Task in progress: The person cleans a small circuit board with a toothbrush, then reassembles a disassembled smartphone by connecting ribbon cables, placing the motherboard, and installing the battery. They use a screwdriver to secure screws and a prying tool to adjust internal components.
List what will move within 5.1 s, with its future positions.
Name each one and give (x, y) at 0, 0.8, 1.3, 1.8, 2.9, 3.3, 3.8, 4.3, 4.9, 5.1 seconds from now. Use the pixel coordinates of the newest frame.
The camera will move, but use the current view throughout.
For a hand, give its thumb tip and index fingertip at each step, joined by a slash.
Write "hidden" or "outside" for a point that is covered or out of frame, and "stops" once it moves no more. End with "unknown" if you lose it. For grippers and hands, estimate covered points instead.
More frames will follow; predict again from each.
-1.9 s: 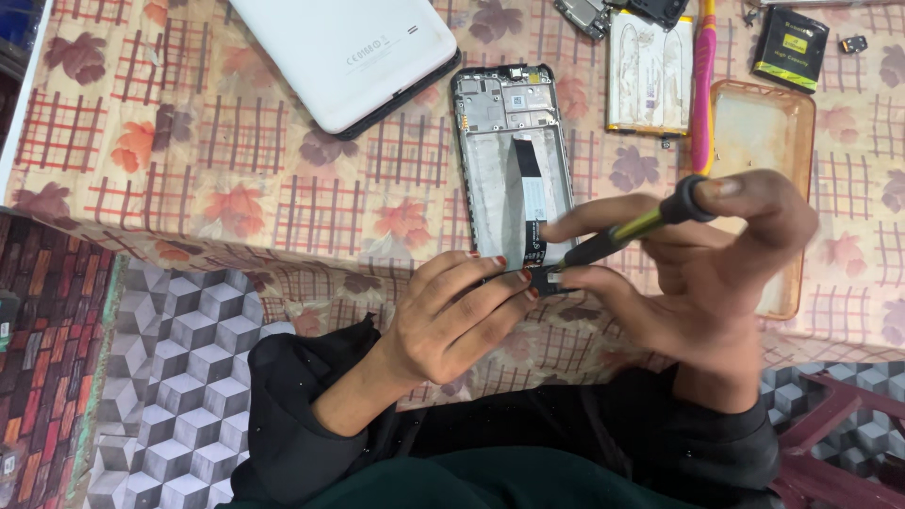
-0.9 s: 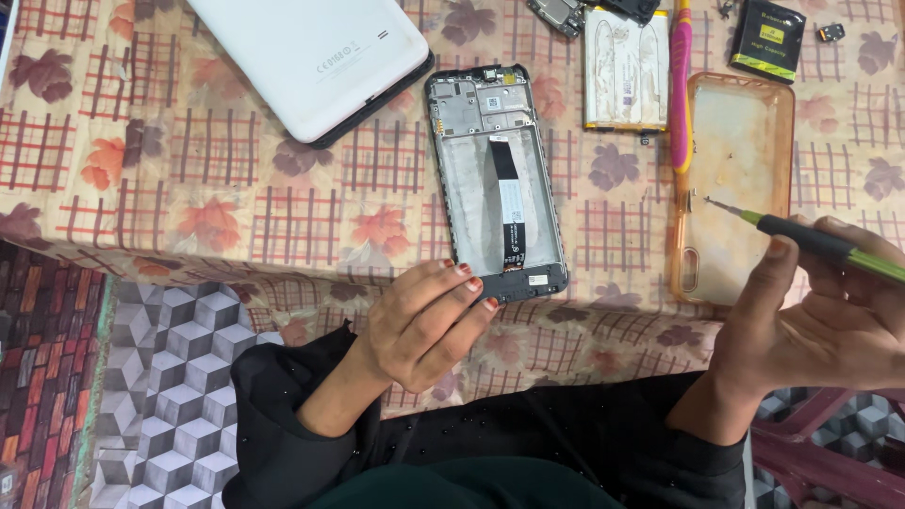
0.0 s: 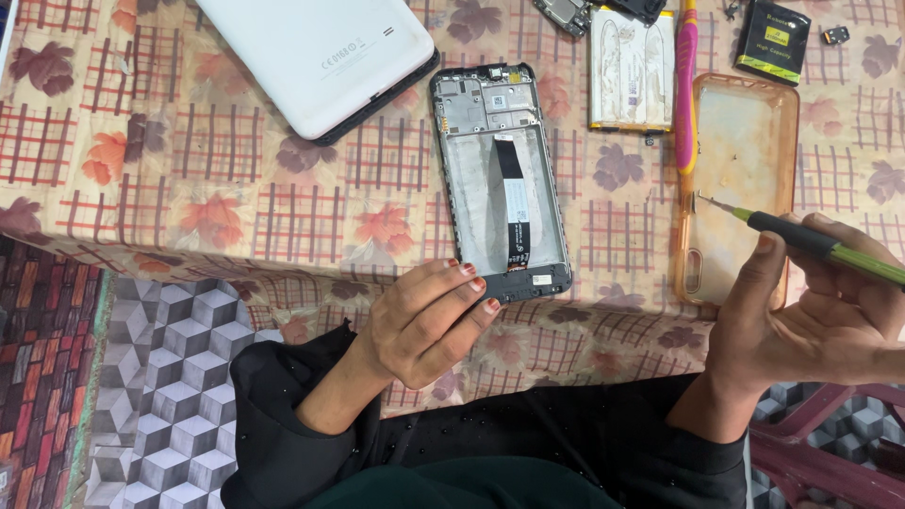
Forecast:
green and black screwdriver: (827, 247) (813, 308) (638, 343) (616, 322) (613, 332) (622, 333) (620, 324) (590, 315) (605, 322) (594, 322)
left hand: (495, 305)/(493, 308) (493, 305)/(481, 307) (484, 303)/(480, 308) (480, 306)/(479, 314) (486, 305)/(475, 277) (481, 308)/(464, 285) (489, 314)/(458, 302) (488, 310)/(448, 308) (486, 310)/(447, 306) (485, 309)/(455, 290)
right hand: (785, 241)/outside (789, 311)/(840, 289) (745, 360)/(601, 328) (714, 339)/(582, 319) (710, 362)/(583, 318) (723, 364)/(590, 318) (727, 332)/(591, 331) (700, 333)/(560, 318) (697, 317)/(629, 346) (696, 341)/(604, 341)

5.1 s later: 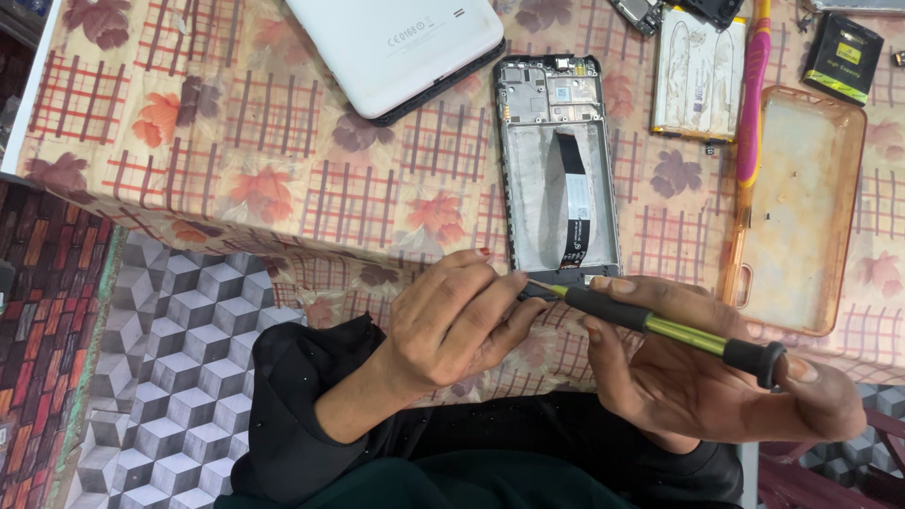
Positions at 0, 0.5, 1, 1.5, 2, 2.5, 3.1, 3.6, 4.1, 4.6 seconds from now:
green and black screwdriver: (655, 324) (662, 323) (667, 321) (653, 319) (662, 306) (667, 320) stops
right hand: (770, 351)/(662, 344) (772, 328)/(657, 327) (785, 335)/(614, 319) (757, 347)/(614, 304) (783, 319)/(628, 302) (790, 330)/(626, 324) (788, 284)/(628, 343) (792, 314)/(626, 320) (772, 274)/(636, 339) (761, 263)/(626, 344)

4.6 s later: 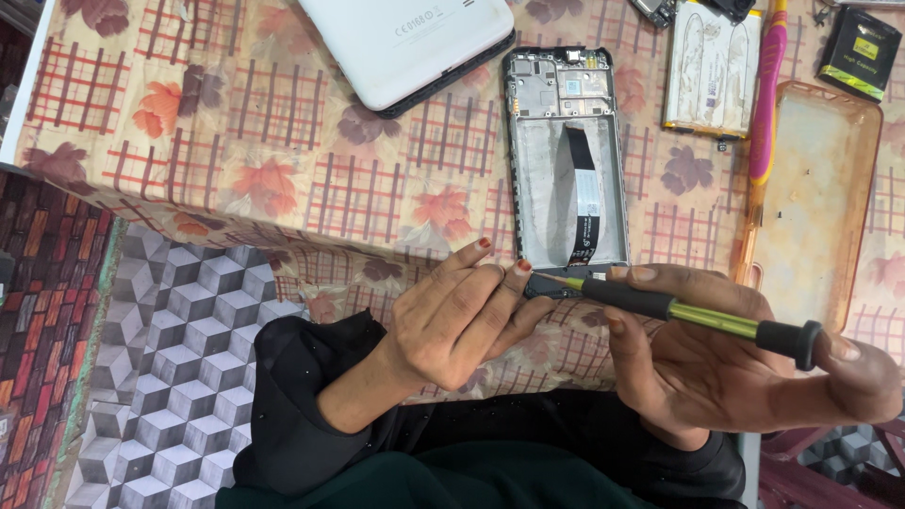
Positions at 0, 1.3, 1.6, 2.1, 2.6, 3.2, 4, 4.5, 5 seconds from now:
green and black screwdriver: (677, 311) (590, 303) (566, 273) (592, 257) (608, 298) outside (896, 230) (882, 224) (894, 231)
left hand: (548, 296)/(525, 269) (536, 301)/(508, 283) (540, 306)/(511, 288) (536, 304)/(506, 287) (534, 297)/(504, 287) (534, 305)/(529, 271) (531, 311)/(523, 275) (521, 311)/(524, 274) (520, 315)/(523, 275)
right hand: (775, 258)/(635, 339) (537, 331)/(624, 290) (519, 330)/(602, 291) (533, 293)/(621, 264) (560, 306)/(671, 256) (904, 238)/outside (852, 222)/(892, 217) (838, 223)/(892, 227) (850, 225)/(898, 220)

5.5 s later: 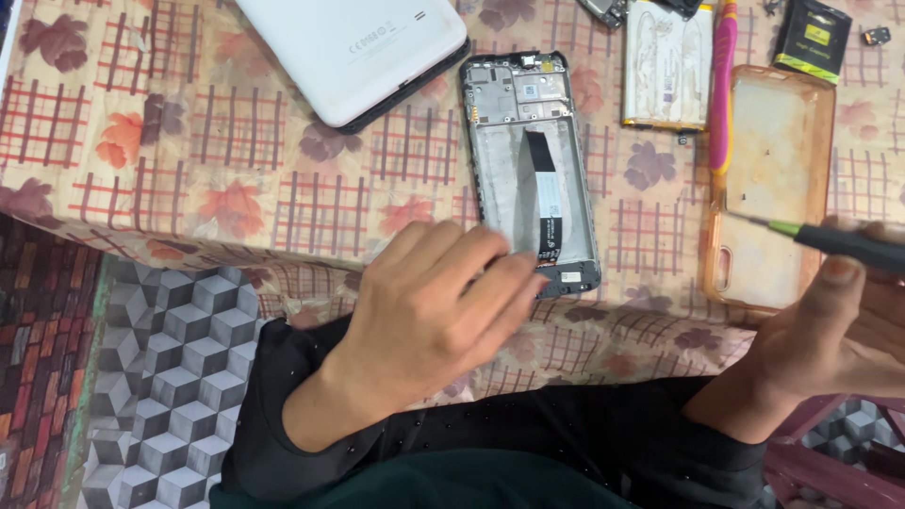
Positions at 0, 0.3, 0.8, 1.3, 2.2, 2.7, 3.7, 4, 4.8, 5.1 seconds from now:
green and black screwdriver: (851, 246) (816, 283) (772, 298) (763, 302) (770, 302) (769, 303) (763, 301) (758, 301) (758, 303) (750, 303)
left hand: (532, 283)/(521, 267) (543, 301)/(572, 259) (550, 320)/(543, 316) (553, 331)/(568, 309) (558, 316)/(586, 291) (555, 317)/(583, 298) (547, 317)/(570, 305) (547, 317)/(570, 305) (546, 321)/(573, 304) (565, 333)/(584, 301)
right hand: (840, 248)/(863, 230) (768, 266)/(801, 253) (711, 277)/(902, 299) (701, 291)/outside (699, 291)/outside (695, 293)/outside (696, 292)/outside (693, 290)/outside (692, 291)/outside (688, 292)/outside

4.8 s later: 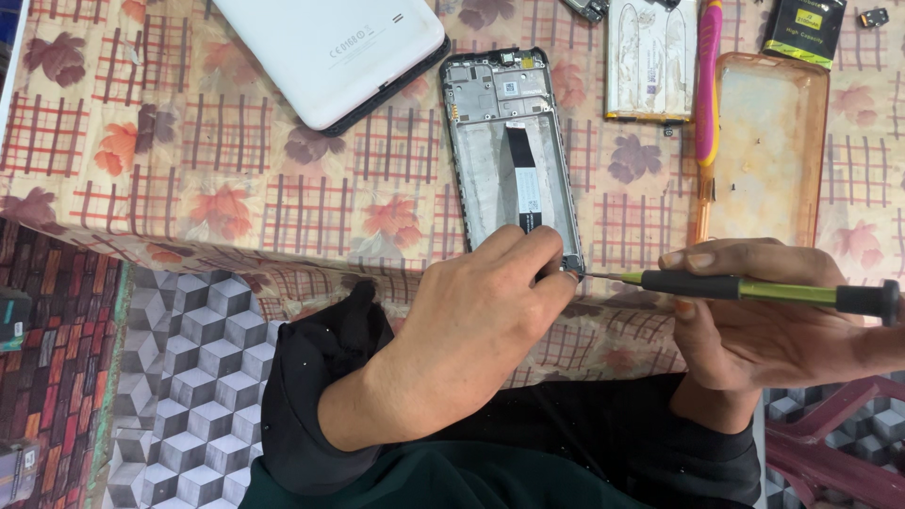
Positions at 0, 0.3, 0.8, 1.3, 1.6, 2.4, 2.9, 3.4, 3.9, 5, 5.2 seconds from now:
green and black screwdriver: (744, 288) (736, 288) (733, 326) (737, 358) (739, 360) (734, 353) (708, 287) (701, 287) (686, 272) (769, 356) (772, 350)
black and white ribbon cable: (527, 189) (527, 189) (527, 189) (527, 189) (527, 189) (527, 189) (527, 189) (527, 189) (527, 189) (540, 187) (538, 228)
left hand: (527, 311)/(553, 292) (544, 321)/(562, 289) (539, 302)/(589, 257) (535, 299)/(575, 270) (553, 298)/(579, 271) (552, 291)/(579, 266) (550, 304)/(577, 252) (543, 300)/(563, 269) (543, 306)/(551, 288) (536, 281)/(538, 208) (536, 296)/(551, 190)
right hand: (682, 280)/(896, 311) (677, 280)/(890, 308) (657, 303)/(716, 259) (688, 318)/(736, 315) (686, 324)/(733, 311) (683, 319)/(726, 305) (646, 299)/(657, 240) (722, 311)/(633, 288) (732, 275)/(623, 286) (707, 314)/(885, 408) (715, 307)/(778, 295)

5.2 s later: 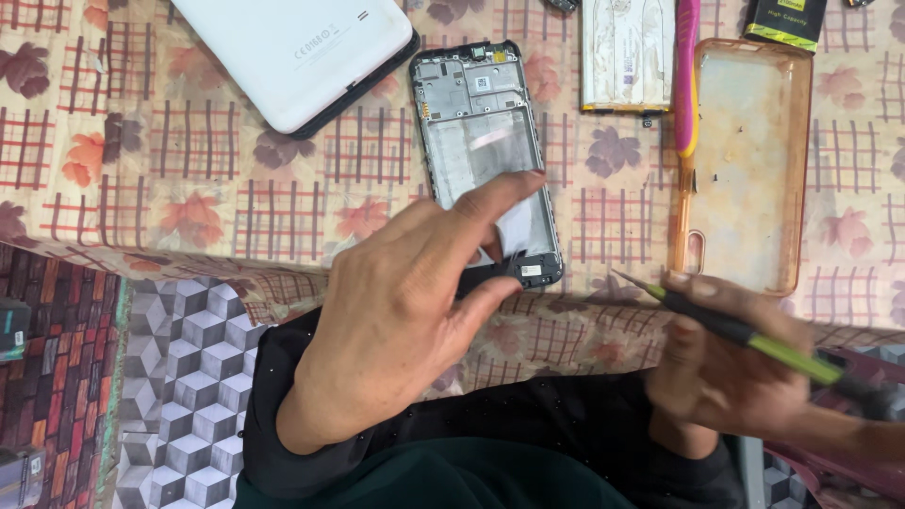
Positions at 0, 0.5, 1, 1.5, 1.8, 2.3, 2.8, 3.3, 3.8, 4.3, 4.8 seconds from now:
green and black screwdriver: (752, 339) (664, 157) (746, 119) (686, 42) (678, 30) outside (766, 36) (735, 55) (626, 186) (575, 140) (569, 127)
white phone battery with yellow edges: (628, 51) (628, 51) (628, 51) (628, 51) (622, 49) (642, 39) (628, 55) (516, 90) (465, 164) (461, 181) (455, 181)
black and white ribbon cable: (515, 223) (525, 238) (530, 269) (532, 306) (533, 330) (535, 369) (501, 366) (498, 289) (495, 203) stops
translucent orange phone case: (742, 167) (742, 167) (804, 131) (794, 142) stops
pink and yellow toothbrush: (684, 92) (684, 92) (706, 41) (683, 52) stops
black battery with green label: (785, 20) (785, 20) outside hidden hidden hidden hidden hidden outside stops
left hand: (514, 292)/(523, 185) (472, 295)/(552, 242) (493, 325)/(534, 286) (482, 342)/(486, 325) (478, 343)/(489, 323) (474, 344)/(490, 321) (469, 341)/(493, 317) (493, 258)/(495, 235) (454, 215)/(434, 146) (477, 271)/(450, 138) (483, 322)/(450, 126)
right hand: (697, 298)/(758, 284) (661, 184)/(660, 149) (723, 121)/(720, 76) (646, 115)/outside (641, 111)/outside (655, 81)/outside outside (594, 80)/(593, 72) (566, 231)/(561, 214) (529, 210)/(507, 85) (538, 178)/(508, 64)

